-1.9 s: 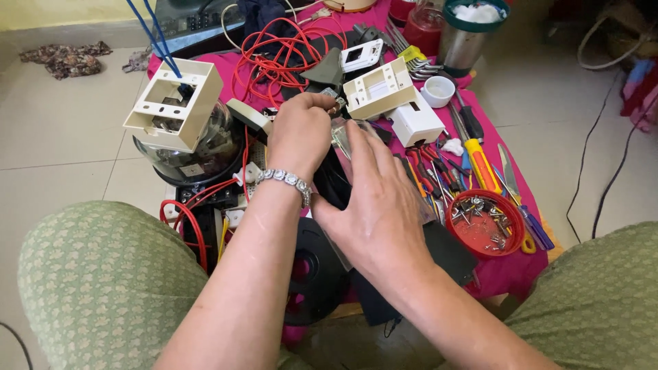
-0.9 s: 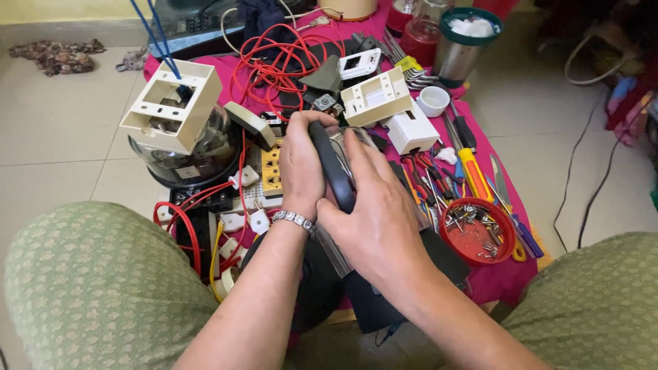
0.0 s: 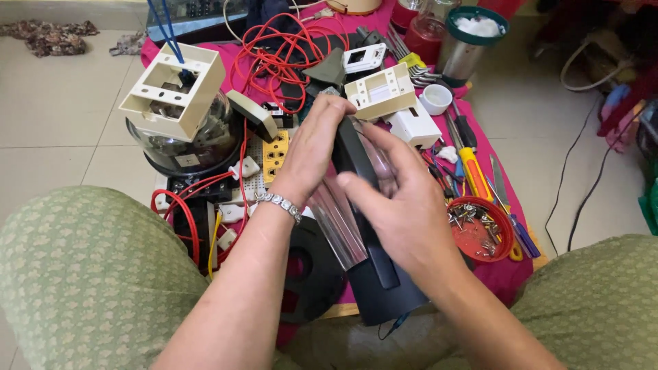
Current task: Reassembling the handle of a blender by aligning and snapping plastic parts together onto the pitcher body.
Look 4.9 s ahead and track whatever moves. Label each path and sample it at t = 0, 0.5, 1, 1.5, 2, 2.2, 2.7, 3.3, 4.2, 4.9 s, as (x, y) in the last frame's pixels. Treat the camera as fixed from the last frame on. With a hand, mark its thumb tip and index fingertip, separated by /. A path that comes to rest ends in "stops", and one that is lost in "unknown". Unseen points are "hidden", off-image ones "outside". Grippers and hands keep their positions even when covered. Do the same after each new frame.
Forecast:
black plastic blender handle: (356, 170) (363, 176) (371, 184) (369, 184) (348, 188) (343, 189) (341, 190) stops
left hand: (336, 107)/(353, 117) (330, 107)/(352, 117) (329, 108)/(348, 118) (322, 110)/(342, 117) (308, 114)/(335, 112) (307, 116)/(338, 115) (305, 118)/(333, 118) (300, 118)/(330, 117) (300, 118)/(330, 121) (311, 121)/(330, 121)
right hand: (349, 185)/(363, 131) (381, 204)/(378, 171) (404, 230)/(394, 216) (404, 230)/(406, 173) (376, 225)/(372, 193) (372, 234)/(370, 213) (383, 254)/(376, 218) (382, 244)/(372, 230) (380, 246)/(374, 238) (391, 247)/(367, 217)

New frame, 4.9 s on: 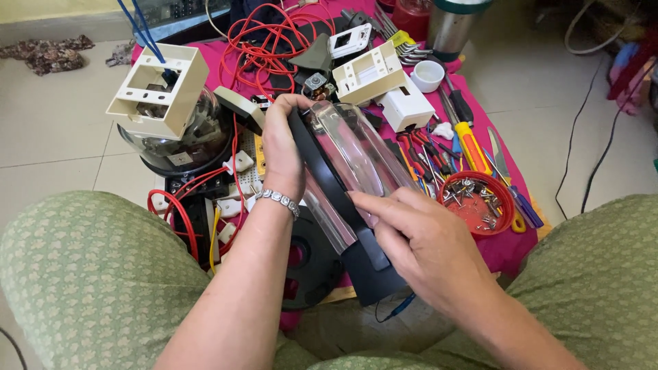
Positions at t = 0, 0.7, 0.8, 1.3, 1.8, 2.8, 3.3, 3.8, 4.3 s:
right hand: (380, 227)/(354, 200) (377, 216)/(352, 192) (371, 217)/(356, 195) (374, 219)/(350, 197) (368, 217)/(356, 201) (373, 208)/(350, 175) (371, 213)/(350, 177) (375, 216)/(346, 194) (377, 212)/(350, 187)

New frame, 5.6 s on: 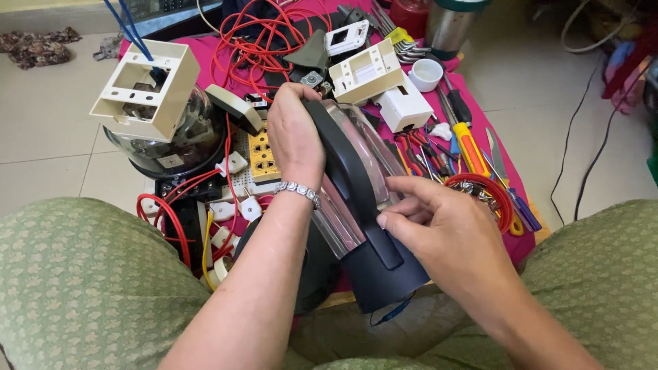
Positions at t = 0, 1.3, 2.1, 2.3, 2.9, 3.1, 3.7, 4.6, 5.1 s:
black plastic blender handle: (349, 173) (352, 162) (334, 167) (333, 167) (335, 168) (331, 167) (339, 156) (321, 148) (318, 149)
left hand: (292, 95)/(318, 103) (301, 85)/(333, 107) (265, 83)/(316, 98) (265, 80)/(318, 101) (273, 78)/(325, 105) (272, 74)/(333, 95) (276, 79)/(330, 104) (259, 95)/(283, 75) (281, 129)/(293, 109)
right hand: (388, 224)/(387, 184) (375, 224)/(392, 192) (359, 231)/(378, 193) (356, 231)/(378, 194) (342, 230)/(370, 186) (335, 233)/(369, 184) (318, 196)/(358, 185) (317, 167)/(338, 125) (314, 169)/(334, 125)

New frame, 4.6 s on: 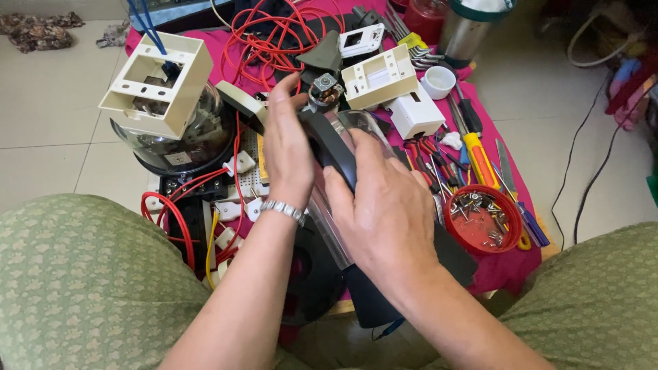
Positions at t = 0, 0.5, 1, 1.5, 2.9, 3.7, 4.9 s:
clear blender pitcher with black base: (370, 216) (367, 214) (364, 219) (361, 216) (364, 216) (367, 215) (359, 223)
black plastic blender handle: (338, 156) (334, 156) (361, 146) (369, 136) (369, 133) (371, 137) (347, 158)
left hand: (276, 98)/(299, 77) (297, 133)/(308, 112) (303, 133)/(311, 124) (305, 137)/(305, 126) (327, 151)/(303, 125) (323, 155)/(310, 108) (308, 173)/(296, 126)
right hand: (334, 175)/(358, 133) (331, 178)/(353, 133) (354, 173)/(363, 128) (378, 154)/(367, 123) (371, 157)/(370, 119) (371, 163)/(373, 116) (352, 188)/(362, 132)

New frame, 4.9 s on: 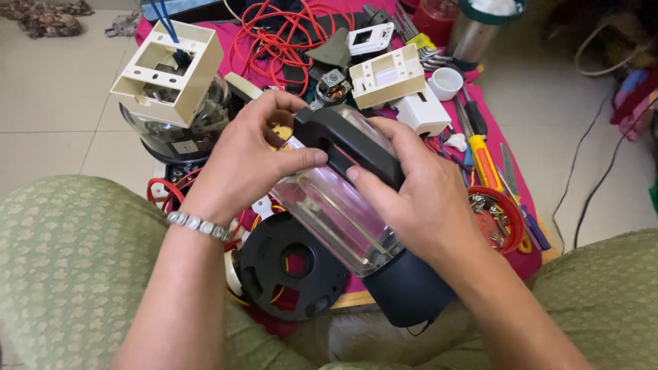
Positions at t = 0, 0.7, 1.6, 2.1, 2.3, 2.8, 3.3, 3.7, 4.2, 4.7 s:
black plastic blender handle: (356, 150) (320, 191) (300, 193) (302, 194) (300, 194) (303, 196) (303, 196) (301, 197) (307, 200) (309, 202)
left hand: (317, 164)/(306, 118) (298, 161)/(282, 111) (296, 154)/(267, 95) (307, 155)/(277, 98) (304, 155)/(279, 100) (308, 164)/(288, 107) (310, 163)/(286, 103) (310, 160)/(277, 95) (313, 163)/(281, 105) (317, 162)/(274, 95)
right hand: (360, 179)/(372, 126) (401, 141)/(361, 135) (329, 130)/(322, 104) (318, 135)/(318, 123) (325, 127)/(318, 112) (320, 123)/(316, 119) (323, 121)/(315, 119) (321, 121)/(315, 118) (316, 121)/(314, 125) (313, 120)/(311, 128)

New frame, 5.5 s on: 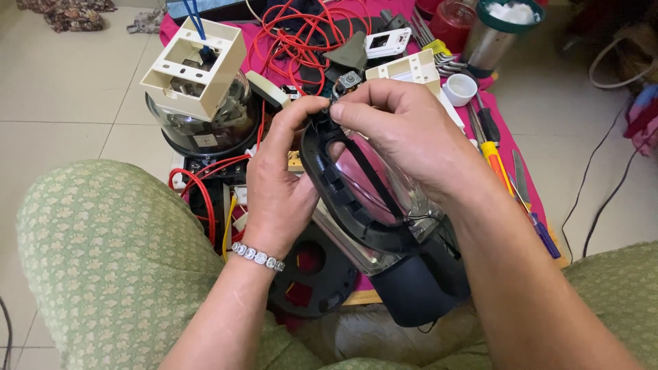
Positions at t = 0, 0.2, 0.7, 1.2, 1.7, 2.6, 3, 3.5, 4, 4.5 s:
black plastic blender handle: (341, 191) (337, 189) (334, 188) (327, 187) (320, 189) (326, 188) (326, 186) (325, 186) (322, 185) (318, 180)
left hand: (342, 153)/(323, 105) (339, 150)/(320, 97) (341, 150)/(318, 101) (321, 144)/(314, 85) (293, 118)/(309, 97) (302, 120)/(311, 96) (303, 120)/(314, 97) (294, 112)/(310, 96) (284, 116)/(302, 100) (272, 113)/(288, 97)
right hand: (342, 113)/(337, 118) (343, 114)/(338, 119) (344, 116)/(337, 113) (346, 114)/(341, 115) (341, 117)/(338, 120) (346, 111)/(336, 117) (345, 106)/(339, 120) (347, 117)/(338, 118) (339, 130)/(332, 126) (337, 134)/(336, 135)

